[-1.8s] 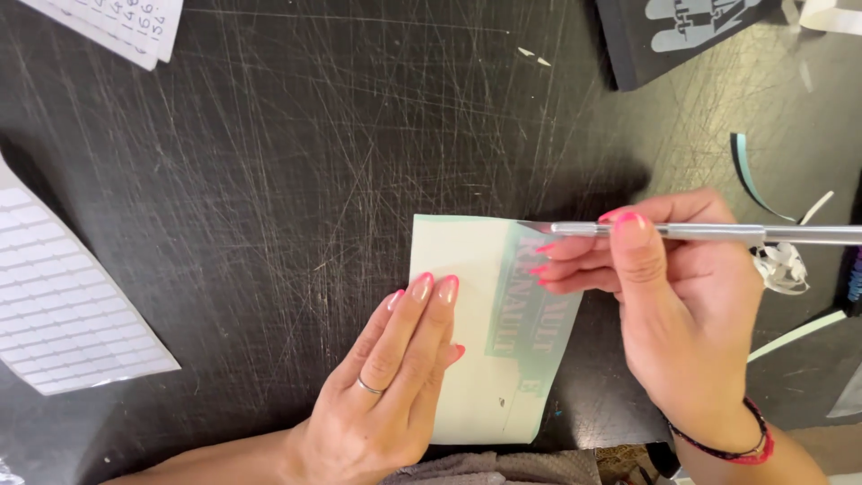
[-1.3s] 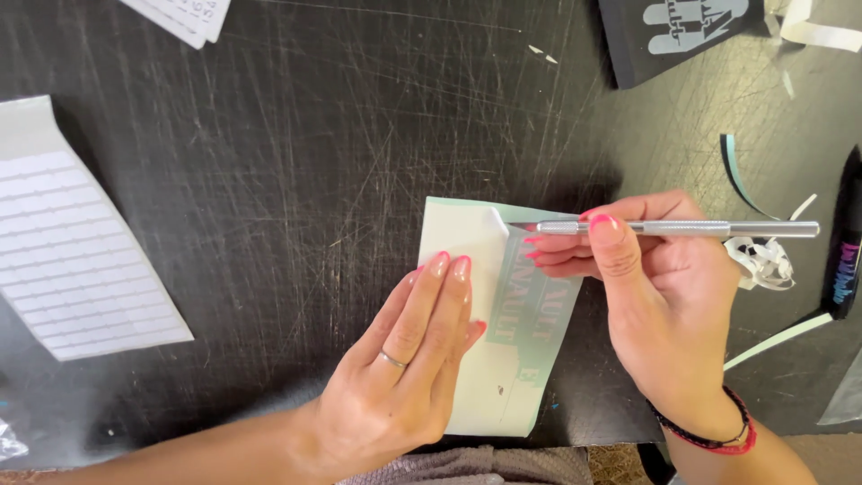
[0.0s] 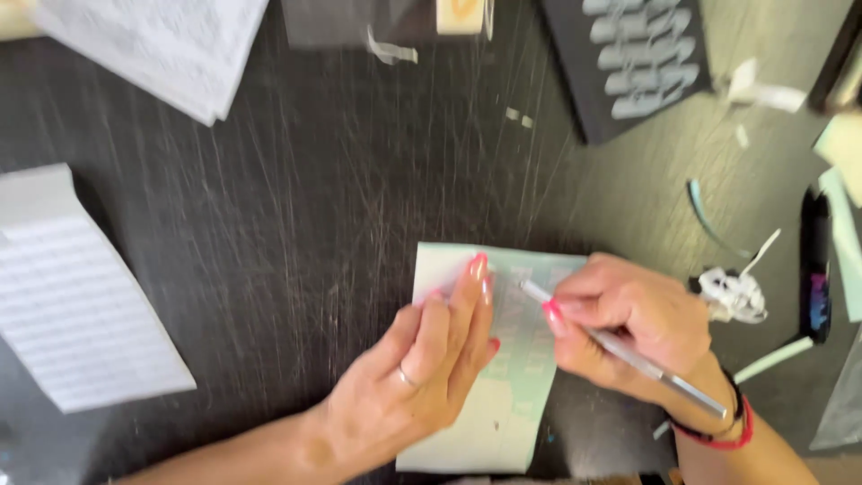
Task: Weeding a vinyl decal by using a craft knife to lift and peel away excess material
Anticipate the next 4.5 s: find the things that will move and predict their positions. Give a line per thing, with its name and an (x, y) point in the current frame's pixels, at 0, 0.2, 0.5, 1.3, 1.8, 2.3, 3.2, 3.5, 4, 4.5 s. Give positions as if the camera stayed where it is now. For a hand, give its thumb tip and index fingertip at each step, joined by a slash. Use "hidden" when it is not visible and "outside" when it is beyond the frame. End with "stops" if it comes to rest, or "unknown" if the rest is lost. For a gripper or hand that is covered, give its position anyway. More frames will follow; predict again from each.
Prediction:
left hand: (502, 351)/(483, 288) (501, 350)/(484, 285) (498, 350)/(481, 284) (471, 348)/(485, 305) (486, 347)/(482, 295) (500, 356)/(483, 292) (497, 354)/(481, 294) (498, 359)/(483, 291) (490, 345)/(485, 293) (488, 347)/(480, 294)

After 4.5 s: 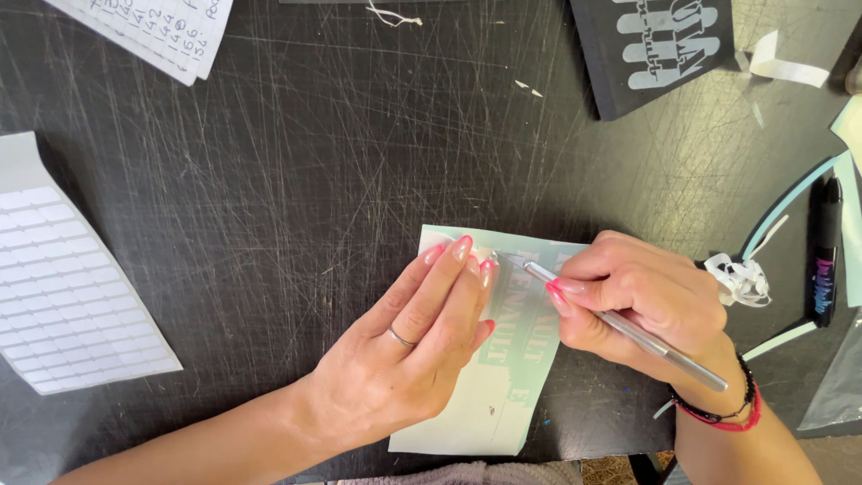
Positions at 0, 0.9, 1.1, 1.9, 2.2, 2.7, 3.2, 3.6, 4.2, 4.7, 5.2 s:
silver craft knife: (613, 319) (619, 321) (619, 319) (624, 313) (624, 310) (631, 307) (643, 312) (625, 319) (628, 319) (625, 331) (586, 334)
mint and white Renault vinyl decal sheet: (483, 342) (482, 342) (483, 341) (485, 340) (489, 340) (487, 342) (488, 339) (487, 339) (486, 338) (478, 356) (481, 373)
left hand: (494, 324)/(487, 269) (490, 318)/(486, 269) (487, 316)/(484, 276) (481, 299)/(478, 281) (486, 299)/(482, 278) (482, 295)/(488, 271) (478, 299)/(489, 274) (485, 300)/(491, 273) (482, 303)/(479, 276) (472, 308)/(466, 295) (465, 333)/(483, 300)
right hand: (557, 293)/(582, 304) (559, 294)/(584, 305) (561, 293)/(583, 307) (560, 291)/(576, 303) (566, 291)/(580, 304) (566, 294)/(581, 307) (571, 292)/(595, 304) (559, 295)/(582, 302) (561, 299)/(581, 306) (564, 308)/(572, 314) (535, 304)/(555, 311)

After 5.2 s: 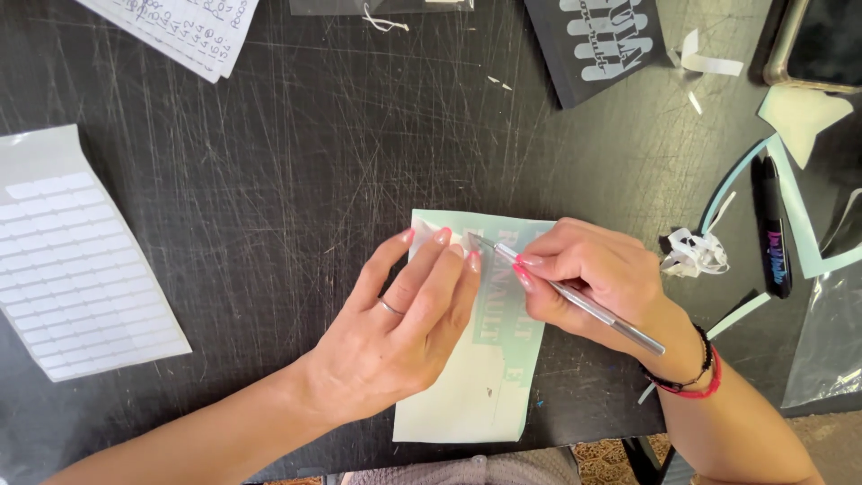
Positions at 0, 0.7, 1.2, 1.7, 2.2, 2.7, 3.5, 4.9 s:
silver craft knife: (568, 292) (568, 290) (586, 295) (582, 292) (580, 293) (543, 272) (533, 274) (727, 323)
mint and white Renault vinyl decal sheet: (475, 327) (478, 324) (477, 324) (476, 321) (474, 318) (473, 325) (463, 346) (447, 356)
left hand: (460, 292)/(474, 262) (465, 306)/(476, 270) (461, 308)/(477, 268) (460, 304)/(468, 282) (460, 314)/(472, 278) (467, 304)/(478, 281) (424, 255)/(437, 229) (425, 241)/(417, 251)
right hand: (522, 270)/(539, 274) (523, 270)/(543, 274) (532, 272)/(555, 279) (531, 272)/(555, 281) (531, 272)/(553, 281) (496, 276)/(501, 267) (485, 262)/(488, 264) (708, 323)/(716, 242)

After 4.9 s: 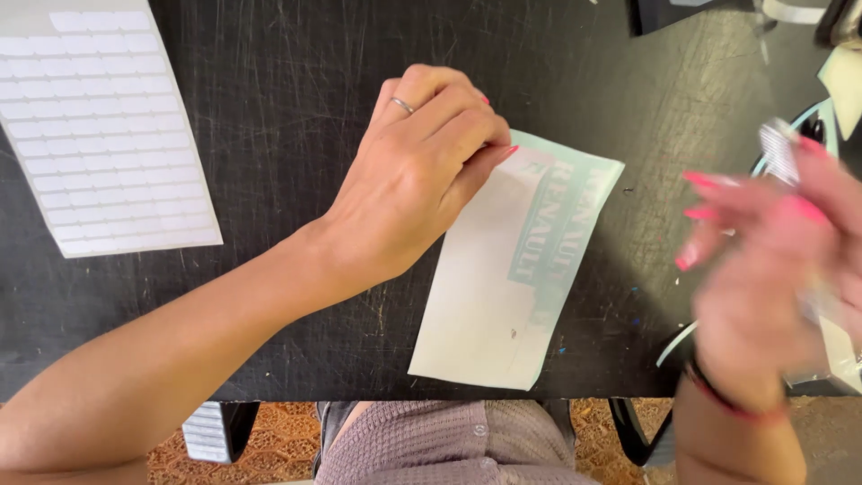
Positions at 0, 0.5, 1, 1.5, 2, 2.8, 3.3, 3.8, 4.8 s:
silver craft knife: (805, 242) (516, 356) (548, 292) (540, 269) (533, 265) stops
mint and white Renault vinyl decal sheet: (512, 263) (514, 258) (549, 232) (554, 212) stops
left hand: (507, 138)/(496, 149) (497, 138)/(486, 152) (509, 139)/(493, 149) (502, 126)/(495, 146) (496, 121)/(498, 142) (506, 126)/(498, 141) stops
right hand: (792, 237)/(797, 168) (484, 332)/(488, 307) (522, 243)/(548, 255) (525, 243)/(538, 243) (514, 243)/(524, 230) stops

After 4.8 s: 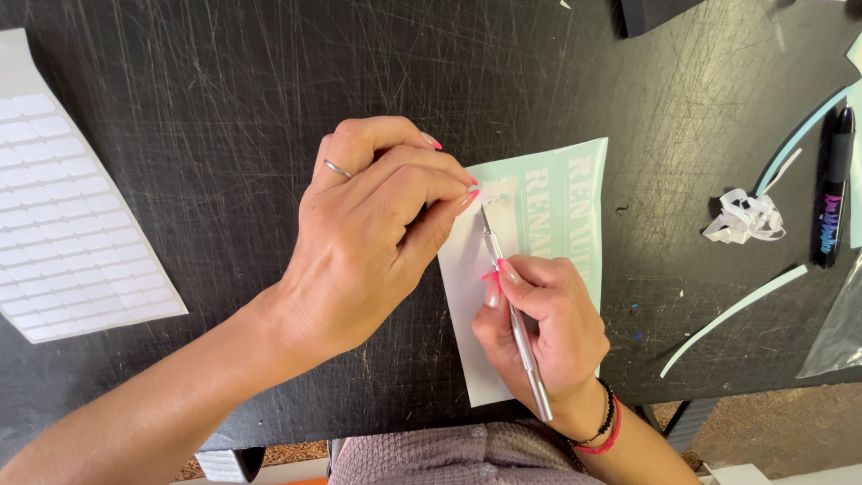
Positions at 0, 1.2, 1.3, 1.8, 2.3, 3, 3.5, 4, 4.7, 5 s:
silver craft knife: (515, 311) (513, 309) (514, 309) (525, 336) (595, 356) (501, 353) (705, 140) (618, 75) (592, 73) (671, 81)
mint and white Renault vinyl decal sheet: (521, 272) (523, 273) (523, 272) (521, 272) (527, 273) (484, 289) (477, 293) (469, 276) (470, 269) (468, 266)
left hand: (461, 181)/(453, 203) (462, 195)/(454, 215) (458, 205)/(449, 229) (462, 223)/(443, 255) (465, 218)/(443, 253) (437, 194)/(437, 214) (450, 202)/(430, 233) (445, 193)/(430, 225) (442, 206)/(425, 239) (438, 198)/(429, 231)
right hand: (496, 282)/(502, 277) (494, 281)/(502, 278) (494, 282)/(501, 279) (503, 301)/(517, 300) (582, 323)/(598, 336) (441, 350)/(467, 349) (634, 131)/(632, 113) (500, 156)/(584, 80) (463, 168)/(553, 75) (550, 151)/(605, 63)

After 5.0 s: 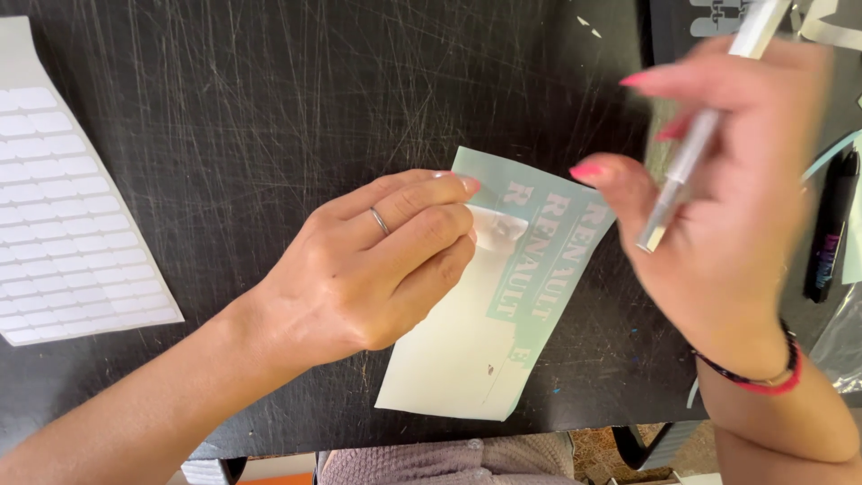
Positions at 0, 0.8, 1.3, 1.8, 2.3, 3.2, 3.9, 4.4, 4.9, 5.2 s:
silver craft knife: (710, 115) (623, 137) (627, 138) (770, 225) (692, 265) (668, 267) (625, 188) (610, 175) (629, 173) (649, 155)
mint and white Renault vinyl decal sheet: (489, 287) (485, 286) (486, 286) (497, 290) (501, 277) (504, 270) (494, 283) (492, 280) (487, 254) (488, 255)
left hand: (463, 216)/(449, 247) (469, 218)/(506, 196) (497, 278)/(507, 249) (505, 264)/(517, 240) (512, 261)/(519, 227) (509, 266)/(508, 239) (516, 266)/(506, 246) (507, 285)/(497, 270) (516, 268)/(504, 232) (516, 268)/(504, 234)
right hand: (579, 175)/(640, 89) (490, 238)/(573, 158) (505, 247)/(573, 157) (794, 236)/(761, 167) (607, 247)/(621, 251) (597, 248)/(611, 247) (529, 219)/(597, 181) (519, 207)/(583, 174) (558, 177)/(608, 171) (537, 181)/(624, 152)

